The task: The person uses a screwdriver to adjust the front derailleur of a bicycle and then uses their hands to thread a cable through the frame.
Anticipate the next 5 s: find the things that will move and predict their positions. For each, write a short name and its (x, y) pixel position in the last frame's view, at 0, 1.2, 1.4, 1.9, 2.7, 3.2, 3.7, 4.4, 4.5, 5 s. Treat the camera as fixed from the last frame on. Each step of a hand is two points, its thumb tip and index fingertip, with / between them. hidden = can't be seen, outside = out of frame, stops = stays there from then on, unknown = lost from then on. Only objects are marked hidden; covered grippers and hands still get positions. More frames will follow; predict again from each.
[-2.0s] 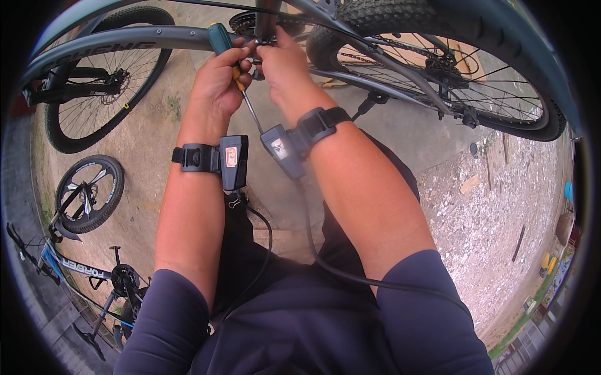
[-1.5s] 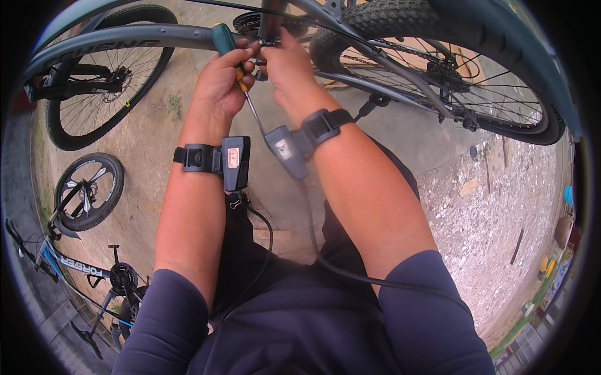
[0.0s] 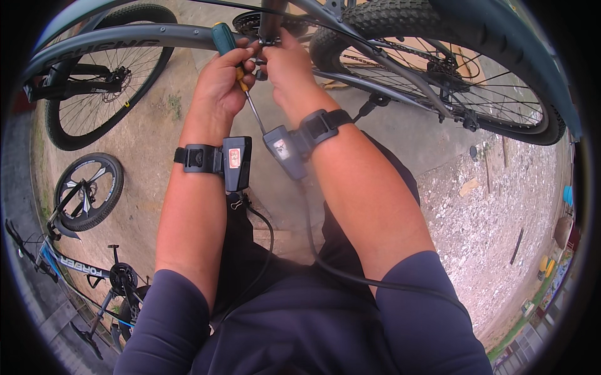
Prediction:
green and yellow screwdriver: (240, 78) (241, 79) (241, 79) (241, 79) (240, 80) (240, 80) (240, 79) (241, 81) (241, 82) (230, 90)
right hand: (268, 53)/(261, 32) (265, 49)/(267, 28) (265, 49)/(267, 28) (264, 50)/(263, 30) (266, 51)/(264, 31) (267, 50)/(263, 33) (264, 49)/(264, 29) (267, 51)/(264, 31) (268, 51)/(266, 31) (273, 59)/(283, 48)

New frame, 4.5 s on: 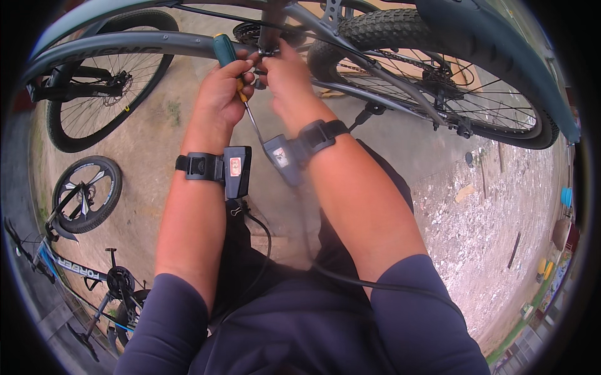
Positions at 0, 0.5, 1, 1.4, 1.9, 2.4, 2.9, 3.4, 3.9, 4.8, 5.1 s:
green and yellow screwdriver: (240, 90) (230, 98) (127, 239) (148, 315) (159, 347) (157, 343) (165, 327) (174, 325) (181, 322) (164, 333) (140, 329)
black pedal and crank of the blue bicycle: hidden (111, 250) (111, 250) (111, 250) (111, 250) (111, 250) (111, 250) (160, 276) (161, 256) (149, 275) (149, 275)
left hand: (248, 62)/(246, 54) (237, 72)/(235, 68) (101, 231)/(111, 212) (141, 336)/(136, 318) (168, 362)/(164, 347) (162, 344)/(162, 339) (169, 329)/(170, 326) (177, 327)/(178, 324) (185, 325)/(187, 322) (171, 338)/(169, 334) (153, 339)/(146, 332)
right hand: (267, 60)/(265, 40) (272, 67)/(282, 57) (158, 234)/(160, 227) (161, 304)/(163, 297) (138, 335)/(130, 328) (132, 301)/(129, 294) (130, 308)/(139, 303) (150, 299)/(153, 295) (156, 270)/(158, 263) (138, 257)/(139, 244) (116, 229)/(118, 212)

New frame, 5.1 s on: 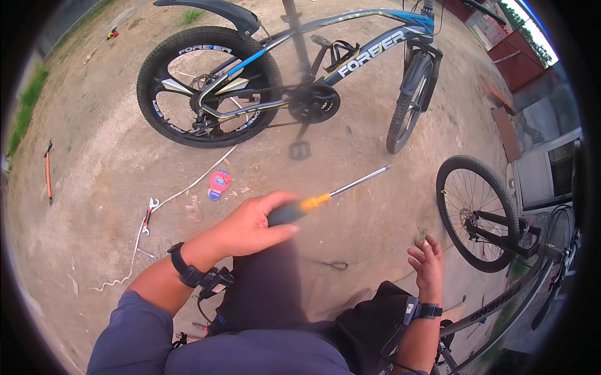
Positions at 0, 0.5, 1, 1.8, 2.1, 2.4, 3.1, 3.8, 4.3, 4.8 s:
green and yellow screwdriver: (315, 202) (330, 216) (311, 224) (313, 226) (320, 224) (326, 227) (301, 177) (320, 105) (357, 108) (352, 101)
left hand: (294, 230)/(298, 203) (310, 242)/(311, 216) (289, 250)/(291, 224) (293, 252)/(295, 224) (298, 249)/(302, 222) (304, 247)/(308, 222) (293, 194)/(287, 180) (324, 119)/(304, 114) (357, 119)/(341, 123) (348, 128)/(334, 129)
right hand: (425, 242)/(426, 237) (441, 296)/(438, 291) (434, 281)/(432, 278) (433, 281)/(431, 279) (434, 278)/(432, 276) (438, 222)/(435, 220) (366, 170)/(359, 175) (319, 102)/(311, 113) (361, 105)/(357, 119) (358, 98)/(353, 111)

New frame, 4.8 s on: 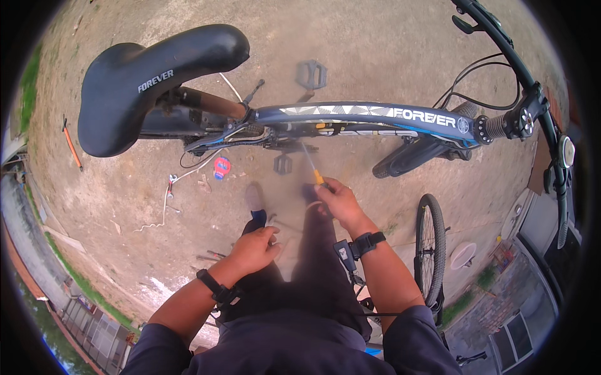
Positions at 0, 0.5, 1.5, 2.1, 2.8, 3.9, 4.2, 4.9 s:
green and yellow screwdriver: (318, 178) (313, 180) (244, 244) (239, 243) (238, 251) (224, 249) (223, 267) (258, 314)
left hand: (279, 246)/(276, 232) (275, 249)/(272, 236) (250, 245)/(255, 248) (244, 252)/(242, 249) (239, 261)/(241, 259) (226, 262)/(219, 252) (220, 282)/(215, 268) (247, 325)/(250, 315)
right hand: (318, 188)/(318, 183) (311, 192)/(314, 186) (252, 265)/(247, 242) (248, 267)/(251, 242) (287, 243)/(295, 237) (291, 261)/(296, 257) (297, 299)/(302, 295) (295, 336)/(294, 332)

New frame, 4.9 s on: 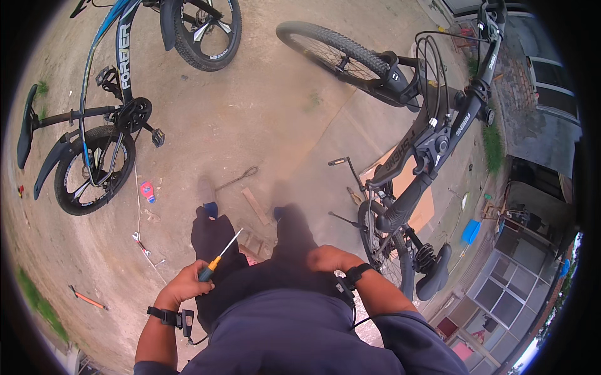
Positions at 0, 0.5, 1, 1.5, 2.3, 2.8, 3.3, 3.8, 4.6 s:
green and yellow screwdriver: (214, 263) (220, 269) (256, 283) (295, 260) (334, 206) (357, 218) (367, 193) stops
left hand: (211, 286)/(210, 272) (208, 286)/(212, 272) (246, 298)/(247, 284) (291, 273)/(287, 263) (328, 218)/(325, 208) (347, 229)/(348, 214) (360, 204)/(359, 190) stops
right hand: (311, 269)/(311, 266) (285, 309)/(281, 310) (310, 312)/(305, 312) (320, 292)/(316, 293) (346, 219)/(343, 214) (355, 231)/(354, 224) (374, 201)/(377, 197) (381, 191)/(385, 188) (380, 190)/(383, 188)

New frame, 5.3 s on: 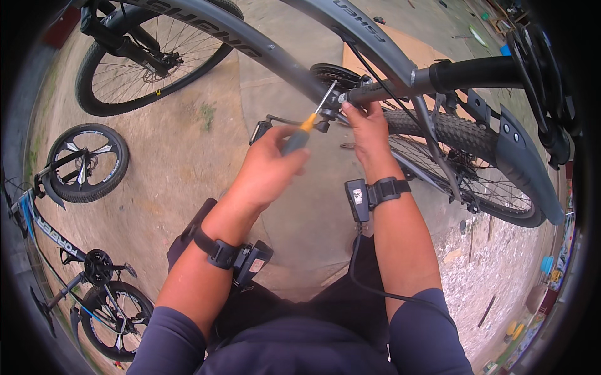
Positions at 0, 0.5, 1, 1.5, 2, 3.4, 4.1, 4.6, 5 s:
green and yellow screwdriver: (309, 124) (308, 123) (308, 123) (308, 123) hidden (315, 130) (321, 120) (315, 128) (300, 198)
right hand: (344, 105)/(352, 93) (343, 105)/(353, 90) (341, 103)/(355, 89) (342, 103)/(355, 91) (341, 104)/(355, 91) (344, 101)/(343, 90) (349, 109)/(354, 94) (358, 107)/(356, 93) (358, 120)/(351, 111)

